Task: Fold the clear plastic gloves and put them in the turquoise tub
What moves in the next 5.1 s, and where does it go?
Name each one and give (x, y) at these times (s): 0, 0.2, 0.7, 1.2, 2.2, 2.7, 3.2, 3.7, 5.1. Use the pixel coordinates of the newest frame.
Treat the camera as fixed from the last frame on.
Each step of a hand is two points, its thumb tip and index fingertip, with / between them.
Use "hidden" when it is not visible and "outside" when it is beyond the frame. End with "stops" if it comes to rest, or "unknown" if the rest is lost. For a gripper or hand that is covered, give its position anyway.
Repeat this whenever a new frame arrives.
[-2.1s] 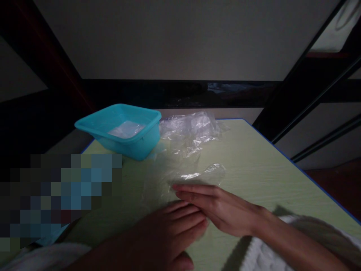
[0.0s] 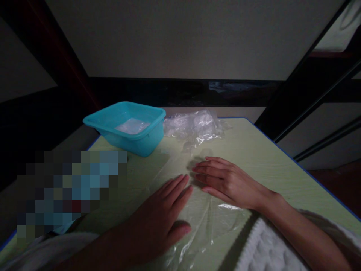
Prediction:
clear plastic glove: (197, 205) (202, 212) (210, 206) (207, 202) (192, 188) (188, 194) (187, 195) (192, 194) (193, 193)
left hand: (184, 225)/(193, 191) (192, 266)/(206, 214) outside/(211, 220) (189, 257)/(200, 203) (177, 204)/(189, 180) (178, 210)/(185, 178) (177, 206)/(186, 176) (177, 203)/(187, 182) (173, 197)/(185, 183)
right hand: (201, 191)/(192, 181) (196, 210)/(183, 191) (197, 186)/(189, 164) (202, 171)/(199, 155) (203, 228)/(188, 211) (205, 240)/(183, 193) (228, 260)/(187, 197) outside/(190, 243) (238, 224)/(225, 233)

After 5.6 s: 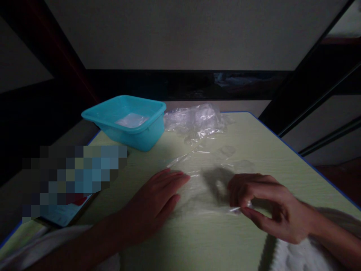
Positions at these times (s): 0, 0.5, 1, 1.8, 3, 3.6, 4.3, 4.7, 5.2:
clear plastic glove: (196, 185) (198, 182) (200, 181) (197, 182) (206, 184) (202, 190) stops
left hand: (176, 193)/(191, 180) (179, 202)/(192, 190) (185, 221)/(197, 212) outside/(209, 208) (196, 266)/(209, 205) (183, 200)/(186, 172) (182, 198)/(185, 173) (181, 196)/(184, 173) (180, 195)/(184, 174)
right hand: (243, 208)/(246, 219) (231, 175)/(226, 171) (226, 188)/(215, 186) (221, 239)/(199, 184) (223, 188)/(212, 157) (215, 168)/(209, 158) (210, 157)/(207, 145) (212, 154)/(206, 145) (221, 157)/(219, 141)

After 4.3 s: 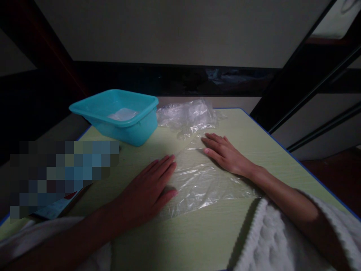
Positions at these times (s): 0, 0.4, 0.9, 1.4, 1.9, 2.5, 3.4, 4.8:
clear plastic glove: (195, 184) (193, 183) (194, 183) (194, 183) (191, 181) (189, 181) (193, 186) (190, 202)
left hand: (174, 189)/(177, 166) (173, 187)/(177, 167) (172, 187)/(176, 167) (171, 186)/(176, 167) (168, 181)/(171, 163) (171, 188)/(180, 170) (178, 201)/(192, 195) (172, 188)/(181, 171)
right hand: (202, 150)/(200, 140) (203, 147)/(198, 139) (211, 150)/(210, 134) (225, 152)/(206, 138) (207, 160)/(196, 147) (194, 196)/(186, 155) (202, 163)/(192, 159) (209, 161)/(196, 160)

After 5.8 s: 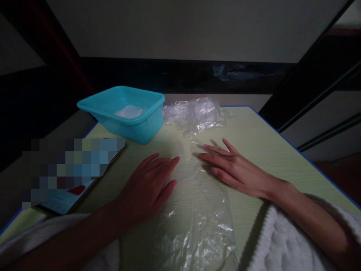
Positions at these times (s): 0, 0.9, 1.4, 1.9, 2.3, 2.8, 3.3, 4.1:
clear plastic glove: (195, 205) (192, 204) (189, 201) (189, 201) (189, 202) (192, 201) (194, 199) (198, 173)
left hand: (173, 180)/(182, 163) (166, 174)/(178, 164) (168, 173)/(178, 168) (169, 173)/(178, 170) (167, 172)/(176, 168) (168, 175)/(177, 173) (167, 176)/(176, 174) (167, 184)/(178, 168)
right hand: (212, 171)/(197, 159) (224, 204)/(216, 210) unknown

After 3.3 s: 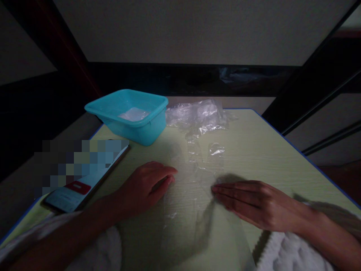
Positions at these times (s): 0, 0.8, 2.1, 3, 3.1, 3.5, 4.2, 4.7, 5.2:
clear plastic glove: (196, 202) (200, 176) (196, 162) stops
left hand: (170, 178)/(178, 176) (169, 186)/(180, 170) (175, 172)/(170, 153) (175, 176)/(171, 153) (175, 176)/(172, 153) (174, 177)/(172, 152) (192, 197)/(194, 164) (191, 198)/(193, 166) (185, 189)/(192, 172)
right hand: (232, 206)/(217, 201) (224, 177)/(223, 188) (217, 166)/(218, 154) (217, 166)/(221, 150) (217, 166)/(220, 150) (222, 165)/(219, 149) (205, 191)/(194, 163) (212, 191)/(202, 160) (223, 180)/(208, 175)

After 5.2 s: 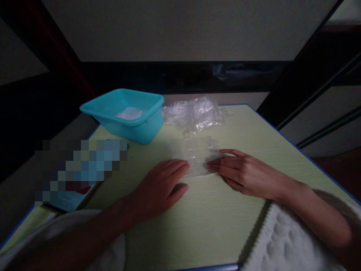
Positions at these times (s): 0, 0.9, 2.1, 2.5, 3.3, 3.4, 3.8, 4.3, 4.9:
clear plastic glove: (195, 158) (197, 153) (197, 186) (193, 182) (184, 192) (184, 191) (184, 190) (186, 186) (189, 171)
left hand: (184, 184)/(190, 167) (180, 172)/(189, 167) (174, 158)/(171, 166) (174, 160)/(170, 167) (174, 161)/(169, 141) (173, 160)/(168, 140) (177, 159)/(170, 135) (176, 155)/(168, 134) (174, 164)/(181, 154)
right hand: (220, 173)/(205, 170) (225, 162)/(212, 162) (219, 156)/(217, 149) (212, 157)/(211, 150) (215, 186)/(215, 176) (208, 174)/(205, 165) (191, 155)/(186, 156) (189, 153)/(183, 155) (204, 158)/(195, 148)

